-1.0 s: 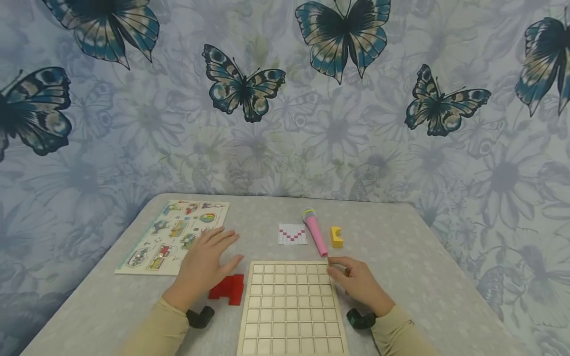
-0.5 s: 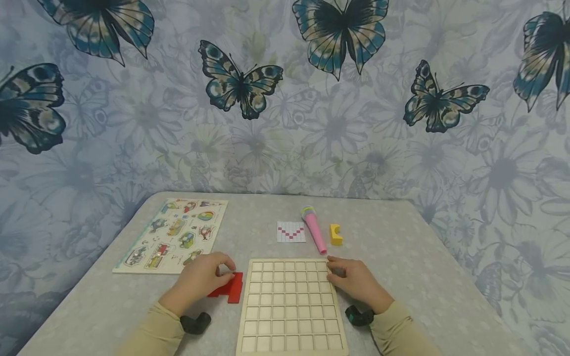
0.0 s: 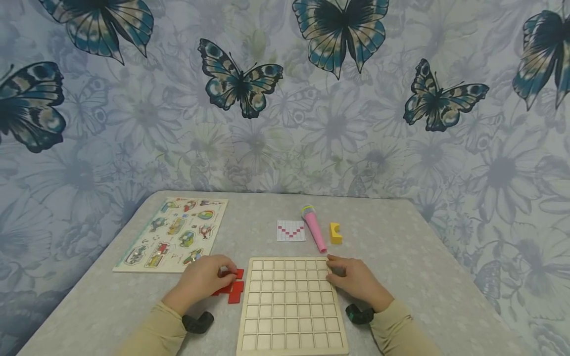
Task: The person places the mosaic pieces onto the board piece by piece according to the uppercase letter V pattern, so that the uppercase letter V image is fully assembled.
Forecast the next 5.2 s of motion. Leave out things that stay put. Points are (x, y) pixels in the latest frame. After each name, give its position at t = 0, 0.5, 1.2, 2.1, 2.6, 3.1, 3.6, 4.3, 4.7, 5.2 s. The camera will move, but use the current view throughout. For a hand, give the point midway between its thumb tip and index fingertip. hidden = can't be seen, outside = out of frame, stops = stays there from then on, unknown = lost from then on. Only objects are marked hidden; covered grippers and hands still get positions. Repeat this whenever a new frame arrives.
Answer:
red square mosaic tile: (239, 273) (239, 273) (245, 273) (300, 293) (297, 318) (295, 323) stops
left hand: (228, 276) (231, 275) (237, 277) (291, 299) (289, 322) (286, 328) (287, 328) (288, 328) (289, 324) (235, 258)

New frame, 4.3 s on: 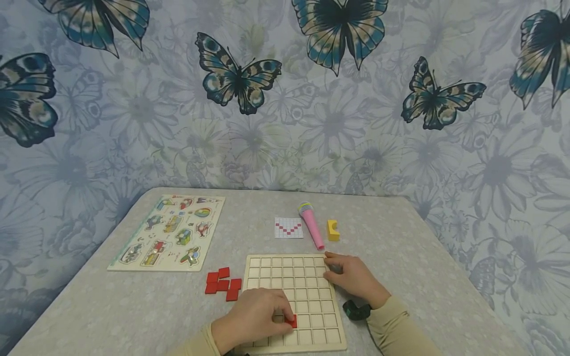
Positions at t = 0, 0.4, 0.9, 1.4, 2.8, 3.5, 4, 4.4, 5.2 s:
red square mosaic tile: (224, 272) (224, 272) (224, 272) (224, 273) (225, 272) (229, 270) (236, 274) (253, 283) (277, 309)
left hand: (286, 326) (287, 322) (232, 255) (216, 266) (218, 272) (223, 270) (231, 274) (247, 284) (269, 312)

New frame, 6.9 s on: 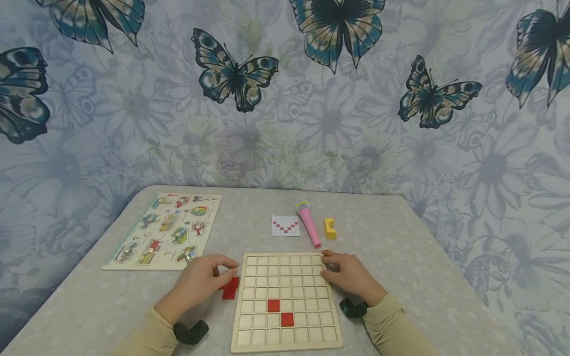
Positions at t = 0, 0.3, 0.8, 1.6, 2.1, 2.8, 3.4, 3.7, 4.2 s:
red square mosaic tile: (229, 294) (229, 294) (230, 293) (230, 293) (233, 288) (252, 293) (262, 293) stops
left hand: (233, 272) (224, 280) (224, 293) (223, 294) (226, 290) (245, 293) (254, 297) stops

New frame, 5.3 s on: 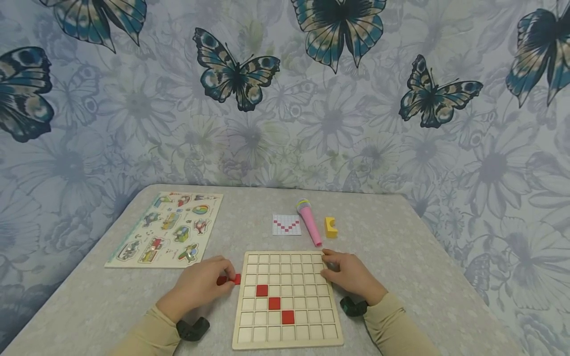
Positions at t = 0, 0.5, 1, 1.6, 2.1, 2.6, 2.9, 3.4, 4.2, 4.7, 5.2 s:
red square mosaic tile: (236, 279) (237, 273) (249, 279) stops
left hand: (226, 282) (227, 278) (239, 283) (243, 283) (243, 283) (243, 283) (244, 283) (243, 283) (236, 274) (208, 277) (216, 283)

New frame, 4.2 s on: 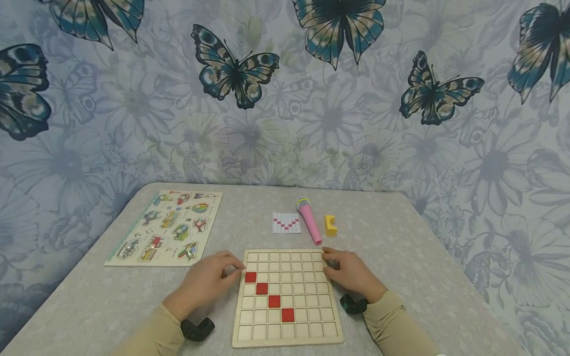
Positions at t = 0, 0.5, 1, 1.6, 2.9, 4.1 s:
left hand: (236, 272) (208, 275) (216, 281) stops

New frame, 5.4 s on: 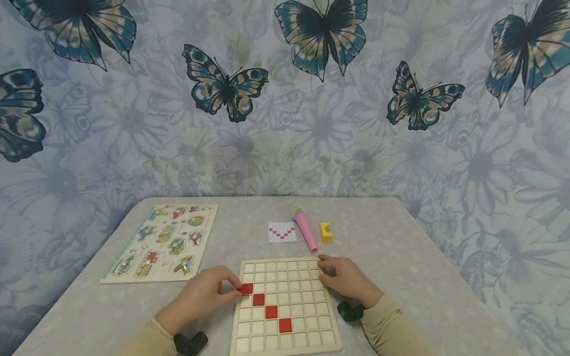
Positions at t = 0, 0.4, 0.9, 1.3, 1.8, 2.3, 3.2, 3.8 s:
red square mosaic tile: (242, 290) (271, 301) (298, 307) stops
left hand: (235, 291) (261, 302) (286, 311) (287, 312) (289, 314) (289, 313) (192, 279) (199, 285)

